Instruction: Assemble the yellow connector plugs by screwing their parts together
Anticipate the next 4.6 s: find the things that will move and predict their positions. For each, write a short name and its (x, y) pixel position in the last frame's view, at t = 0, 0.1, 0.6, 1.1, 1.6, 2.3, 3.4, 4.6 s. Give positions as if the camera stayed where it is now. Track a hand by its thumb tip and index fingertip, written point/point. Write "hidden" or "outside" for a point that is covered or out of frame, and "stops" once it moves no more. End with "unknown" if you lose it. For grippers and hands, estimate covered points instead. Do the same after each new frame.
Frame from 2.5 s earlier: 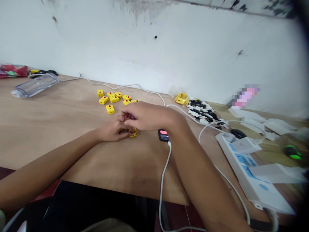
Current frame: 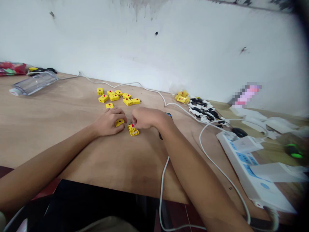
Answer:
left hand: (123, 124)/(126, 123) (121, 121)/(125, 121) (119, 118)/(123, 117) (131, 134)/(132, 124) (136, 140)/(133, 125) (117, 118)/(122, 112) (120, 119)/(125, 116) unknown
right hand: (139, 127)/(138, 128) (135, 124)/(134, 126) (129, 122)/(126, 124) (144, 135)/(138, 134) (140, 137)/(137, 136) (129, 124)/(127, 128) (135, 102)/(126, 102) (144, 115)/(139, 110)

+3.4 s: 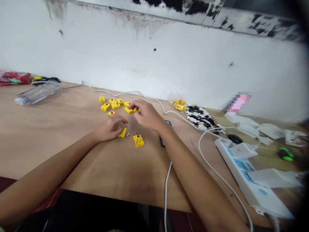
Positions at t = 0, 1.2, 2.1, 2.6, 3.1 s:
right hand: (138, 112)/(129, 111) (147, 125)/(143, 120) (147, 123)/(144, 119) (143, 125)/(141, 120) (143, 127)/(140, 122)

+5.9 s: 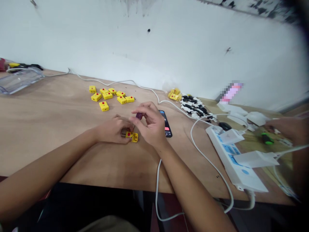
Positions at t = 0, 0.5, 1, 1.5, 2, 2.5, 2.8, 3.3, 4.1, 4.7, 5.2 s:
small screwdriver with purple and red handle: (138, 119) (139, 117) (139, 116) (142, 114) (142, 115) (137, 119) (137, 119) (136, 121) stops
right hand: (133, 117)/(130, 112) (141, 112)/(135, 99) (137, 114)/(133, 105) (145, 110)/(142, 98) (143, 111)/(141, 101) (138, 115)/(134, 108) (132, 118)/(130, 112) (131, 118)/(129, 113) (133, 118)/(129, 113) (133, 120)/(127, 114) (134, 117)/(130, 111)

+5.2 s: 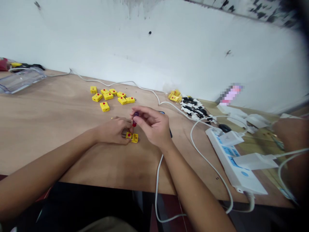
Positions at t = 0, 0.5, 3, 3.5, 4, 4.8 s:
small screwdriver with purple and red handle: (135, 122) (136, 121) (137, 119) (136, 120) (133, 119) (140, 115)
right hand: (135, 117)/(131, 112) (138, 116)/(131, 110) (137, 115)/(132, 107) (134, 116)/(132, 112) (135, 115)/(134, 107) (141, 115)/(145, 106)

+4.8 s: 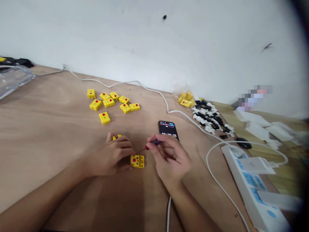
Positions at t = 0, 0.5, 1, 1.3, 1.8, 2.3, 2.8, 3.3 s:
small screwdriver with purple and red handle: (149, 146) (155, 144) (153, 145) (156, 143) (155, 145) (156, 145) (155, 147) (148, 158)
right hand: (150, 144)/(156, 136) (154, 139)/(159, 135) (155, 138)/(161, 135) (156, 135)/(163, 133) (156, 136)/(164, 135) (156, 137)/(164, 135) (154, 139)/(162, 137) (146, 153)/(144, 149)

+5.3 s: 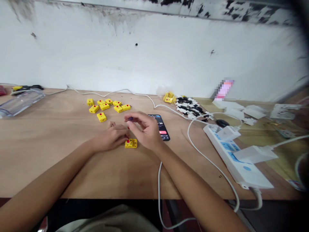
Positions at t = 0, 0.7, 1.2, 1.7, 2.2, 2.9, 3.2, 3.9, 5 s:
small screwdriver with purple and red handle: (129, 124) (143, 118) (136, 123) (135, 123) (133, 125) (132, 124) (134, 122) (135, 122) (134, 129)
left hand: (127, 138)/(128, 139) (127, 137)/(125, 138) (128, 139)/(126, 139) (118, 132)/(117, 134) (120, 135)/(122, 134) (127, 144)/(132, 142) (129, 143)/(132, 141) (129, 142)/(132, 141) (127, 143)/(129, 142)
right hand: (127, 122)/(123, 118) (141, 115)/(138, 107) (135, 120)/(131, 115) (133, 121)/(130, 116) (130, 123)/(128, 118) (129, 122)/(129, 117) (129, 121)/(131, 116) (131, 121)/(131, 116) (126, 125)/(126, 128)

